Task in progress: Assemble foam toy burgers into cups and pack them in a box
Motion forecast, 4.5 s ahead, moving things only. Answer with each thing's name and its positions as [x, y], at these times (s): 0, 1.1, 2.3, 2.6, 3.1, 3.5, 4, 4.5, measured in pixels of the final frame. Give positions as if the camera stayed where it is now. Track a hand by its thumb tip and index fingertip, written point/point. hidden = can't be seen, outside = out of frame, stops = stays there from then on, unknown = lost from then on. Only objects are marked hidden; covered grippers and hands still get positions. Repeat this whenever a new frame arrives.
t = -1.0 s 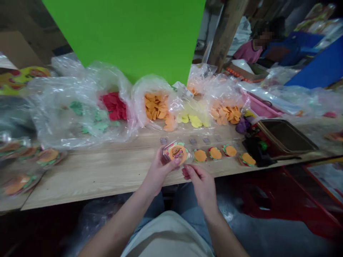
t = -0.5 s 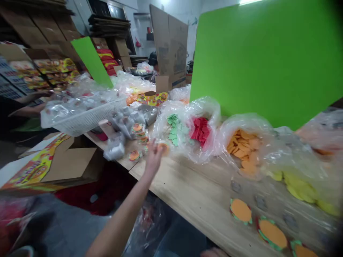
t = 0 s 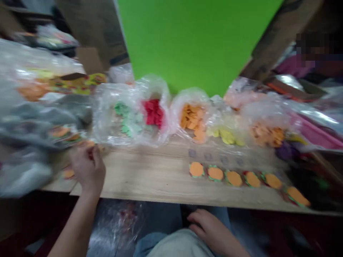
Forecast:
foam toy burger in clear cup: [196, 170] [180, 172] [195, 245] [203, 218] [226, 191] [233, 200] [229, 192] [229, 191]
right hand: [194, 225]/[188, 223] [194, 182]/[188, 178] [199, 224]/[202, 237] [212, 202]/[207, 213] [243, 184]/[229, 181] [241, 179]/[238, 191] [243, 173]/[234, 180] [244, 174]/[237, 184]

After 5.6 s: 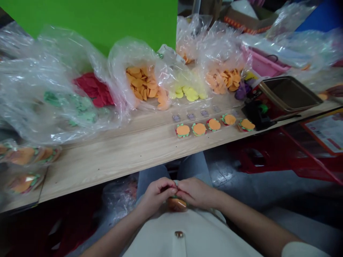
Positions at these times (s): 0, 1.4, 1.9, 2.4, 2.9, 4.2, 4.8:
foam toy burger in clear cup: [177, 203] [191, 139] [197, 136] [189, 132] [176, 134] [1, 185] [1, 185]
foam toy burger in clear cup: [183, 131] [183, 131] [183, 131] hidden hidden [181, 131] [175, 135]
left hand: [176, 189]/[177, 191] [200, 137]/[191, 129] [207, 134]/[200, 126] [193, 132]/[190, 124] [174, 135]/[172, 128] [37, 185]/[46, 181] [168, 136]/[167, 139]
right hand: [177, 192]/[179, 195] [275, 113]/[276, 116] [271, 126]/[269, 130] [208, 145]/[213, 128] [200, 149]/[201, 145] [179, 127]/[178, 128] [177, 113]/[176, 114]

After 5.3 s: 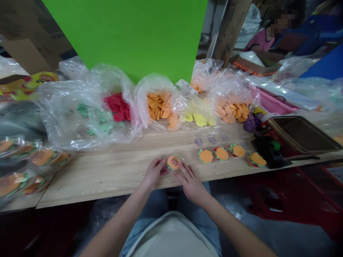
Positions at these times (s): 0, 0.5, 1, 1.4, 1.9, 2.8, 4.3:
foam toy burger in clear cup: [174, 163] [178, 195] [186, 179] [187, 179] [189, 169] [185, 208] [187, 216]
left hand: [166, 159]/[166, 162] [171, 182]/[170, 186] [174, 173]/[175, 176] [186, 176]/[185, 162] [195, 174]/[185, 160] [183, 194]/[186, 193] [181, 203]/[181, 200]
right hand: [186, 184]/[175, 174] [175, 170]/[179, 181] [200, 170]/[196, 182] [197, 160]/[199, 171] [206, 163]/[197, 169] [192, 187]/[189, 198] [195, 203]/[195, 213]

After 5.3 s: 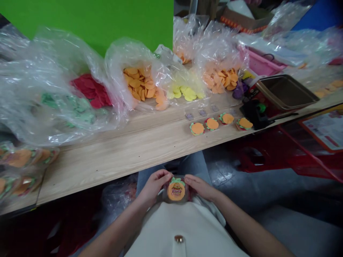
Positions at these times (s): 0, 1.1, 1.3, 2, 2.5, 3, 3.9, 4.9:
foam toy burger in clear cup: [176, 190] [172, 191] [173, 192] [171, 202] [171, 204] [172, 163] [197, 133] [194, 124]
left hand: [171, 174]/[171, 178] [165, 180]/[166, 180] [166, 179]/[167, 182] [174, 190]/[179, 192] [175, 195]/[177, 195] [167, 151]/[169, 154] [193, 129]/[196, 125] [190, 119]/[193, 116]
right hand: [185, 176]/[187, 184] [181, 178]/[187, 188] [182, 179]/[186, 189] [180, 196]/[184, 202] [177, 198]/[180, 202] [184, 162]/[181, 169] unknown

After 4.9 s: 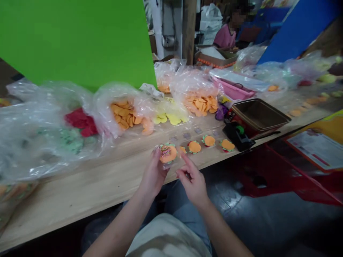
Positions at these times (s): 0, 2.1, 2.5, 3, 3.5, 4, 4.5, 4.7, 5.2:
foam toy burger in clear cup: [168, 153] hidden hidden hidden outside stops
foam toy burger in clear cup: [182, 151] [182, 151] [180, 152] [169, 164] [162, 168] [159, 195] [159, 229] [158, 230] [158, 195]
right hand: [181, 172]/[182, 156] [132, 205]/[132, 206] [172, 139]/[170, 139] [170, 139]/[169, 139] [167, 186]/[157, 176] [156, 173]/[159, 181] [152, 201]/[158, 213] [153, 200]/[159, 213] [159, 171]/[163, 182]

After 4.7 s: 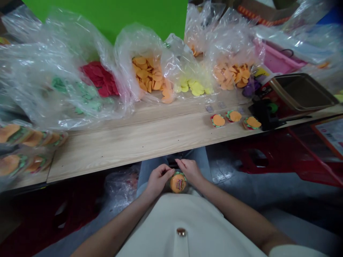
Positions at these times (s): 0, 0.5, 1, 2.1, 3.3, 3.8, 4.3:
foam toy burger in clear cup: [178, 183] [182, 156] [190, 124] [188, 126] [174, 183] [175, 190] [179, 156]
left hand: [175, 170]/[172, 174] [174, 144]/[173, 149] [178, 117]/[177, 123] [190, 127]/[182, 116] [173, 174]/[178, 173] [175, 183]/[177, 182] [173, 145]/[176, 142]
right hand: [176, 160]/[181, 171] [189, 134]/[191, 145] [202, 110]/[198, 124] [199, 110]/[194, 122] [179, 178]/[180, 182] [178, 186]/[179, 191] [190, 156]/[188, 165]

